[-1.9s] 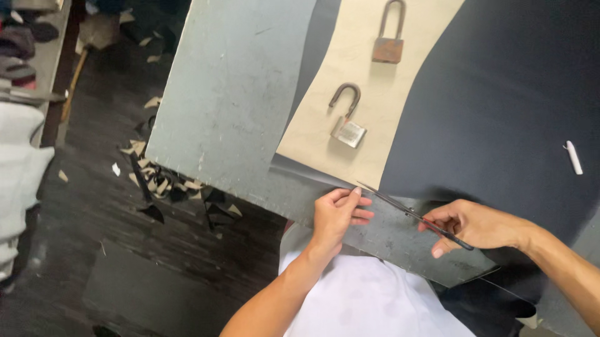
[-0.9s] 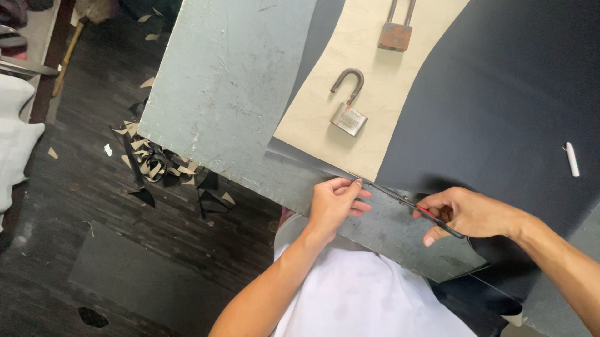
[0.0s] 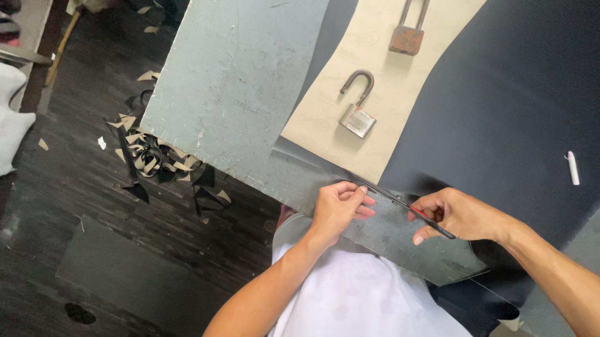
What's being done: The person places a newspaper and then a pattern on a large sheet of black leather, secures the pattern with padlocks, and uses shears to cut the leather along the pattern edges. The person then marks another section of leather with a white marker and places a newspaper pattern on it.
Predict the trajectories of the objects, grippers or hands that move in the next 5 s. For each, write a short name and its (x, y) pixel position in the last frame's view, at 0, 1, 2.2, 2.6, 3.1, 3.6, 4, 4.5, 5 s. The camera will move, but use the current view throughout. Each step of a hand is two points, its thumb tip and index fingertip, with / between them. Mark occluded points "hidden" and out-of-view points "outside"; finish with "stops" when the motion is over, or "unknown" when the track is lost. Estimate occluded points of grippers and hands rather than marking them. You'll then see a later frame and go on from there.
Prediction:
black shears with red handle: (400, 203) (378, 190) (362, 186) (353, 180) (346, 175) (341, 179) (341, 215) (304, 254) (290, 208)
narrow black leather offcut strip: (314, 161) (329, 168) (325, 168) (323, 166) (321, 166) (329, 228) stops
left hand: (364, 187)/(367, 193) (308, 162)/(316, 146) (290, 161)/(308, 131) (297, 164)/(307, 118) (299, 165)/(308, 116) (296, 160)/(309, 117) (300, 171)/(318, 129) (329, 141)/(345, 135) (326, 136)/(339, 134)
right hand: (409, 244)/(412, 225) (392, 232)/(393, 213) (376, 226)/(378, 209) (366, 219)/(370, 203) (356, 214)/(364, 198) (345, 213)/(358, 203) (345, 254)/(357, 238) (305, 288)/(301, 279) (260, 234)/(260, 232)

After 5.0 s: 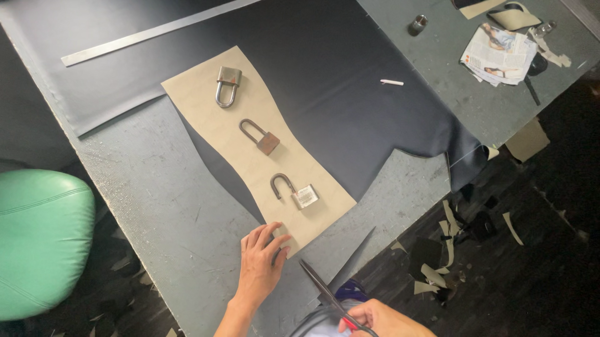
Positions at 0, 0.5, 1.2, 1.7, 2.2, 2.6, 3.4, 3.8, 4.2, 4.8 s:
black shears with red handle: (333, 300) (324, 304) (323, 300) (323, 302) (318, 302) (315, 299) (309, 286) stops
left hand: (285, 250)/(288, 239) (281, 250)/(290, 244) (271, 257)/(291, 248) (272, 257)/(291, 249) (270, 257)/(290, 249) (270, 259)/(287, 245) (267, 250)/(286, 224) (290, 265)/(296, 245) (290, 254)/(293, 250) (284, 254)/(284, 247)
right hand: outside/(346, 336) outside outside/(330, 336) outside/(328, 333) outside/(325, 336) outside/(321, 331) (304, 325)/(315, 318) (314, 323)/(321, 320) stops

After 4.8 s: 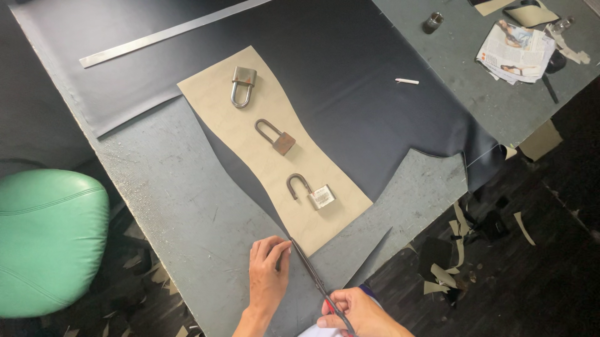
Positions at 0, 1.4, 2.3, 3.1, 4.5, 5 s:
black shears with red handle: (318, 283) (317, 286) (309, 271) (298, 251) (296, 242) (290, 228)
left hand: (287, 251)/(288, 245) (286, 260)/(286, 256) (287, 264)/(287, 260) (288, 262)/(288, 259) (274, 218)/(243, 189) (275, 219)/(243, 188)
right hand: (319, 325)/(329, 319) (317, 328)/(322, 318) (308, 311)/(315, 305) (295, 284)/(303, 281) (294, 276)/(302, 272) (290, 260)/(297, 257)

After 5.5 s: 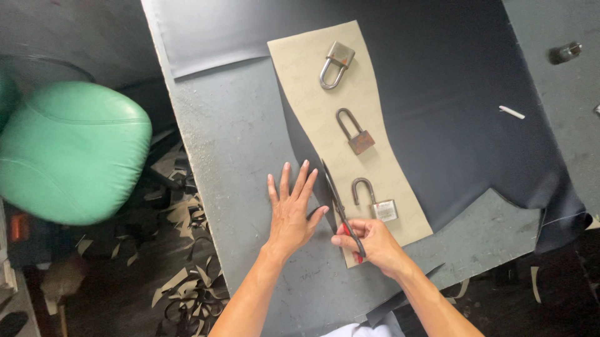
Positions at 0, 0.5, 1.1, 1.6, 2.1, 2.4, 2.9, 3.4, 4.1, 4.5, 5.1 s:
black shears with red handle: (338, 206) (340, 198) (336, 197) (329, 184) (319, 164) (315, 155) (295, 131) (281, 116) (263, 89) (257, 77) (366, 136)
left hand: (324, 209)/(312, 170) (329, 210)/(316, 173) (326, 213)/(315, 176) (323, 215)/(312, 178) (325, 215)/(312, 179) (324, 215)/(311, 179) (321, 213)/(307, 176) (318, 210)/(302, 173) (314, 208)/(298, 171) (313, 206)/(298, 171) (317, 203)/(303, 165)
right hand: (332, 239)/(338, 239) (334, 229)/(342, 231) (331, 229)/(338, 229) (326, 216)/(334, 216) (316, 196)/(322, 197) (310, 184)/(316, 185) (288, 160)/(297, 163) (275, 143)/(285, 147) (256, 113)/(269, 121) (249, 101)/(265, 110) (363, 168)/(364, 170)

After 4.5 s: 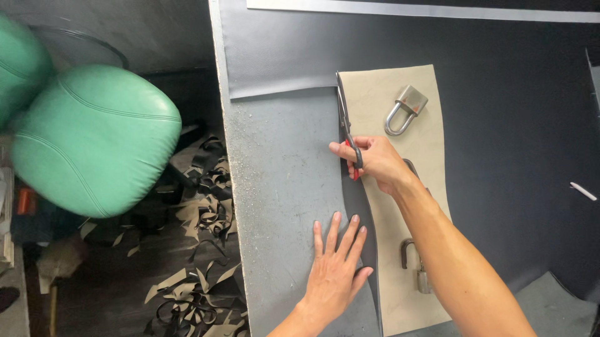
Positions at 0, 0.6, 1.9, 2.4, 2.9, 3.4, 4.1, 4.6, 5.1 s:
black shears with red handle: (346, 124) (445, 213) (476, 289) outside (484, 318) (476, 295) (471, 283) (463, 263) (461, 249)
left hand: (369, 272)/(363, 231) (373, 268)/(370, 226) (472, 323)/(464, 257) (459, 316)/(465, 258) (456, 291)/(463, 261) (453, 293)/(462, 265) (451, 290)/(459, 261) (458, 274)/(453, 246) (446, 197)/(451, 185)
right hand: (333, 148)/(342, 158) (436, 247)/(433, 247) (484, 332)/(476, 322) outside outside (476, 333)/(472, 319) (468, 319)/(468, 310) (461, 299)/(461, 293) (455, 281)/(454, 278)

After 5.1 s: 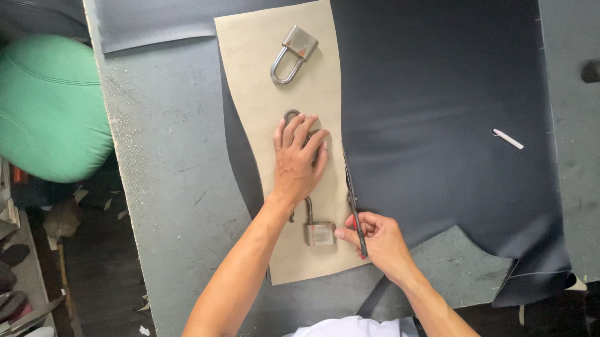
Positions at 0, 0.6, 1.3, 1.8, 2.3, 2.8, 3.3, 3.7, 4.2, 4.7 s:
black shears with red handle: (352, 200) (346, 183) (343, 159) (339, 137) (342, 126) (343, 125) (344, 117) (337, 119) (332, 105) (328, 80)
left hand: (324, 146)/(325, 132) (320, 148)/(322, 131) (319, 147)/(319, 127) (317, 145)/(318, 126) (318, 146)/(318, 125) (307, 87)/(297, 62) (314, 53)/(302, 32) (305, 53)/(298, 33) (301, 52)/(297, 27) (300, 51)/(292, 24)
right hand: (338, 232)/(346, 230) (328, 215)/(335, 216) (325, 184)/(331, 188) (322, 165)/(326, 169) (324, 150)/(329, 155) (322, 144)/(332, 149) (323, 143)/(333, 149) (319, 141)/(327, 146) (316, 129)/(324, 135) (312, 108)/(322, 114)

